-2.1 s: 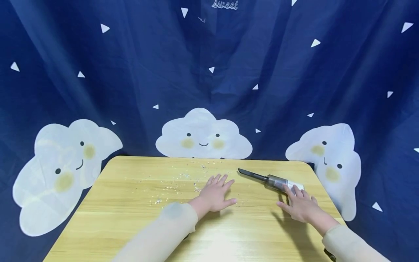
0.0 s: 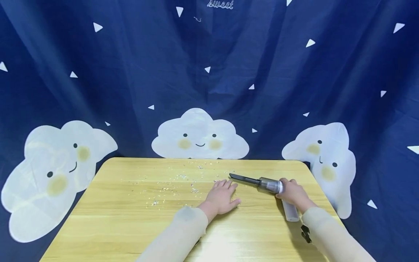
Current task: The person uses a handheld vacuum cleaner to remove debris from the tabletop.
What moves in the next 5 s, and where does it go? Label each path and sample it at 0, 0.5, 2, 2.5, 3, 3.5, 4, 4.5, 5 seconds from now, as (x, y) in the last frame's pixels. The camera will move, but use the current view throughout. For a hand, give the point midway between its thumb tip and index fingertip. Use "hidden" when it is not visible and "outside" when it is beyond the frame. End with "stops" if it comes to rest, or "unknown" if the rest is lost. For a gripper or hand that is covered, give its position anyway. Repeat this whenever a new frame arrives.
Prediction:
white handheld vacuum cleaner with black nozzle: (274, 186) (271, 187) (256, 188) (255, 186) (253, 181) (251, 175) (248, 176) stops
left hand: (238, 193) (239, 193) (231, 190) (233, 187) (227, 184) (225, 180) (222, 180) (222, 180) (227, 183)
right hand: (279, 190) (276, 191) (261, 190) (259, 187) (261, 181) (258, 184) (251, 187) (253, 188) (257, 190)

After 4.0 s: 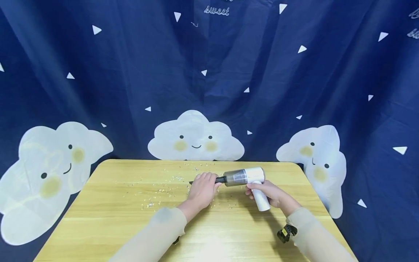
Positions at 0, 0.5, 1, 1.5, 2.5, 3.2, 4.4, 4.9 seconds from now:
white handheld vacuum cleaner with black nozzle: (244, 177) (243, 177) (243, 178) (248, 177) (259, 183) (267, 187) stops
left hand: (218, 181) (218, 181) (223, 184) (230, 185) (244, 191) (252, 195) stops
right hand: (246, 188) (248, 188) (252, 190) (257, 189) (269, 194) (277, 198) stops

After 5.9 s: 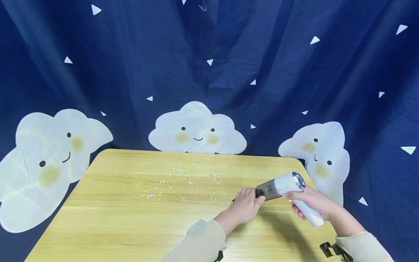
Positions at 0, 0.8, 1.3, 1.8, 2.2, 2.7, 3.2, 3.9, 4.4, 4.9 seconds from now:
white handheld vacuum cleaner with black nozzle: (275, 188) (280, 192) (275, 188) (269, 186) (267, 181) (265, 180) (261, 178) (262, 181) (259, 179) (257, 176)
left hand: (260, 195) (265, 198) (264, 196) (261, 189) (260, 186) (256, 184) (252, 181) (252, 186) (250, 183) (249, 180)
right hand: (286, 200) (292, 204) (285, 199) (277, 195) (274, 192) (271, 190) (267, 188) (268, 190) (265, 190) (263, 187)

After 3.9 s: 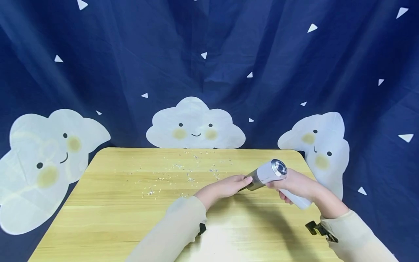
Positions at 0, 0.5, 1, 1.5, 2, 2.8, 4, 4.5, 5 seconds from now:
white handheld vacuum cleaner with black nozzle: (261, 175) (258, 173) (256, 171) (258, 169) (260, 168) (264, 169) (261, 166) (258, 164) (256, 163)
left hand: (251, 181) (249, 178) (248, 175) (249, 170) (251, 168) (256, 168) (252, 165) (250, 163) (248, 161)
right hand: (267, 185) (264, 184) (263, 182) (264, 181) (266, 182) (272, 182) (269, 181) (266, 179) (262, 177)

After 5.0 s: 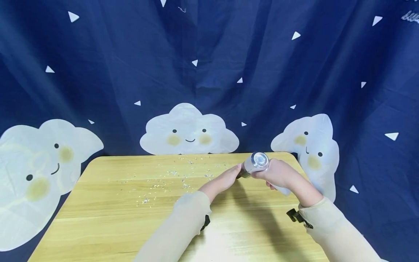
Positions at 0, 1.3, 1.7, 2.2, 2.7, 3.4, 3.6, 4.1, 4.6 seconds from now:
white handheld vacuum cleaner with black nozzle: (249, 166) (248, 162) (246, 159) (245, 160) (245, 159) (242, 159) stops
right hand: (256, 179) (253, 175) (250, 172) (249, 173) (248, 173) (245, 172) stops

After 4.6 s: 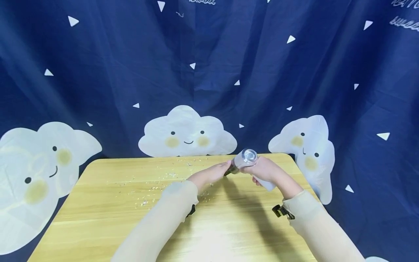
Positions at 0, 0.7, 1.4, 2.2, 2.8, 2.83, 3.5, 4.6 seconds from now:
white handheld vacuum cleaner with black nozzle: (240, 162) (238, 162) (240, 163) (239, 164) (237, 164) (237, 164) (236, 164) (242, 170)
left hand: (232, 161) (230, 165) (233, 166) (229, 167) (226, 167) (226, 167) (225, 168) (231, 175)

